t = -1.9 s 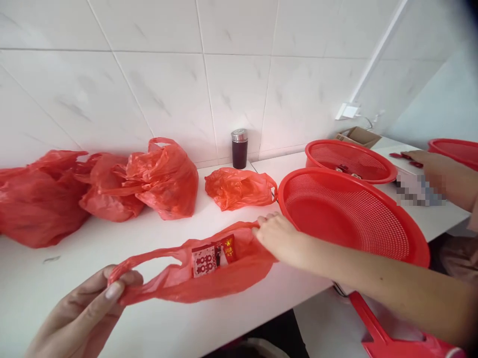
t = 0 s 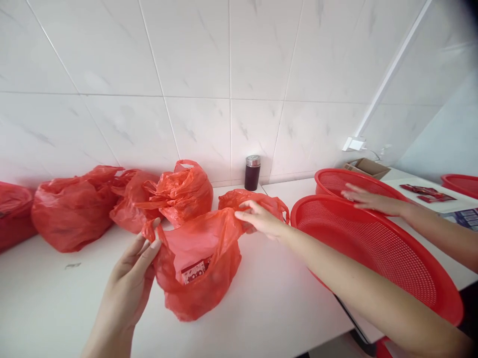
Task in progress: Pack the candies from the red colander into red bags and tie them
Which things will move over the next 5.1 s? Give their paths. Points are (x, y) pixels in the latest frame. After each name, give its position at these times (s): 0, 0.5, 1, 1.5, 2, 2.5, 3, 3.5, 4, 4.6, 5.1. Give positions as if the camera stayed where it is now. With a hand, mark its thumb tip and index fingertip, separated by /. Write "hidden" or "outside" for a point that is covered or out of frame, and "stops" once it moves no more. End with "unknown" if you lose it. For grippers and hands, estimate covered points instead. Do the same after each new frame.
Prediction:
red plastic bag: (199, 264) (198, 241) (221, 250) (210, 265) (215, 265) (218, 259) (220, 259) (227, 249) (226, 256) (225, 258) (205, 276)
left hand: (163, 238)/(159, 220) (127, 232)/(126, 211) (167, 189)/(179, 186) (210, 206)/(210, 224) (212, 240)/(215, 245) (207, 228)/(215, 221) (198, 244)/(204, 242) (208, 238)/(208, 242) (216, 235)/(216, 234) (213, 237)/(213, 245) (162, 254)/(157, 265)
right hand: (236, 213)/(239, 211) (254, 183)/(247, 178) (253, 186)/(247, 183) (219, 212)/(208, 207) (218, 212)/(210, 207) (228, 217)/(223, 224) (228, 232)/(231, 227) (240, 226)/(241, 227) (226, 240)/(233, 230) (226, 241)/(233, 236) (242, 253)/(254, 268)

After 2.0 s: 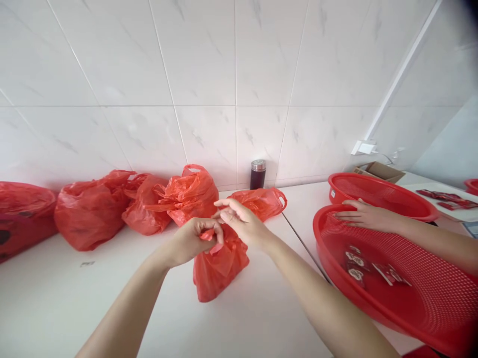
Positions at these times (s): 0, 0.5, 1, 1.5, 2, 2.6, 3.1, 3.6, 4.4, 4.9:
red plastic bag: (220, 266) (222, 261) (225, 263) (232, 253) (231, 259) (230, 262) (210, 279) (220, 274) (17, 331) outside
red plastic bag: (258, 204) (258, 204) (258, 204) (258, 204) (258, 204) (258, 204) (258, 204) (258, 204) (251, 207) (249, 217)
left hand: (217, 243)/(220, 247) (212, 231)/(221, 224) (204, 247)/(209, 246) (214, 241)/(213, 246) (221, 239)/(222, 237) (219, 240)/(218, 248) (169, 255)/(164, 266) (183, 260)/(181, 240) (52, 290)/(67, 287) (175, 283)/(178, 270)
right hand: (223, 215)/(215, 210) (232, 221)/(228, 227) (233, 235)/(236, 231) (246, 230)/(246, 231) (231, 244)/(238, 234) (231, 245)/(238, 241) (247, 257)/(259, 273) (261, 243)/(263, 237) (249, 228)/(248, 221) (243, 245)/(241, 233)

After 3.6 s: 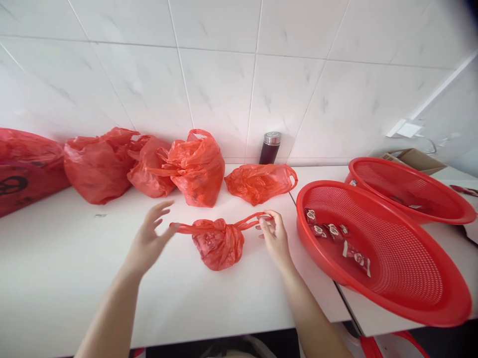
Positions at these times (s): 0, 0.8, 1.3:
red plastic bag: (218, 244) (23, 267) outside
red plastic bag: (259, 183) (258, 182) (255, 192)
left hand: (183, 225)/(182, 206) (54, 236)/(73, 235) (174, 245)/(178, 233)
right hand: (263, 219)/(266, 213) (252, 203)/(253, 196) (244, 218)/(244, 207)

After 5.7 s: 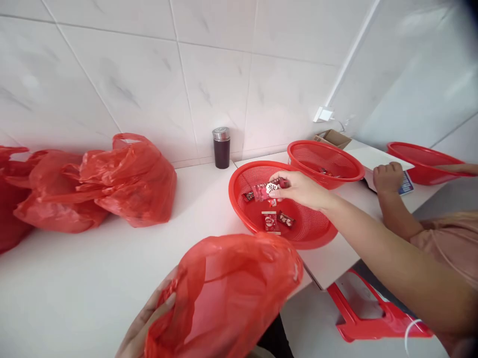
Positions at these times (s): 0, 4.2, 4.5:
red plastic bag: hidden (101, 285) (110, 244)
right hand: (271, 196)/(270, 189) (217, 170)/(195, 163) (166, 111)/(169, 102)

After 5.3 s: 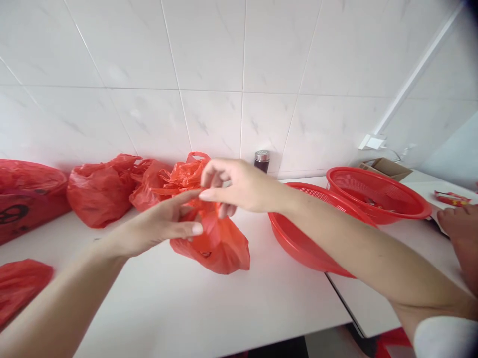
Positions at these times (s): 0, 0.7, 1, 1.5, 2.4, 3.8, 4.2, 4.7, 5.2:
red plastic bag: (214, 242) (186, 253) (213, 246) (213, 243) (210, 258) (223, 253) (223, 251) (220, 260) (228, 256)
right hand: (202, 195)/(206, 189) (197, 259)/(202, 259) (214, 208)/(202, 209) (224, 205)/(214, 207) (219, 228)/(217, 225) (221, 239)/(225, 231) (238, 214)/(233, 222) (241, 214)/(243, 223) (235, 217)/(228, 223)

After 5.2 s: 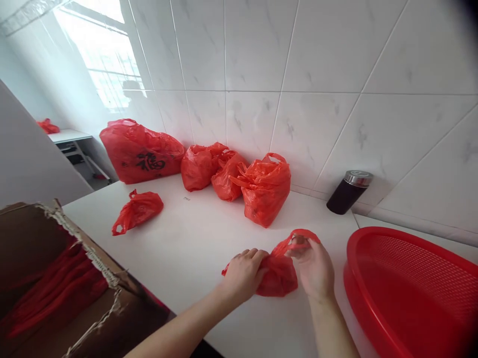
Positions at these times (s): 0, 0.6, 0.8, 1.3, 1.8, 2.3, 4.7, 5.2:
red plastic bag: (139, 211) (139, 211) (139, 211) (136, 208) (137, 213) (125, 220) (134, 216) (131, 219)
red plastic bag: (276, 271) (169, 218) (156, 222) (152, 224) stops
left hand: (267, 271)/(274, 258) (185, 205)/(185, 206) (161, 206)/(162, 206) (141, 202)/(137, 205) (141, 213)/(135, 206) (123, 213)/(129, 205) (136, 214)/(134, 208) (138, 218)/(134, 219)
right hand: (304, 236)/(293, 238) (272, 242)/(270, 246) (268, 245)/(266, 250) stops

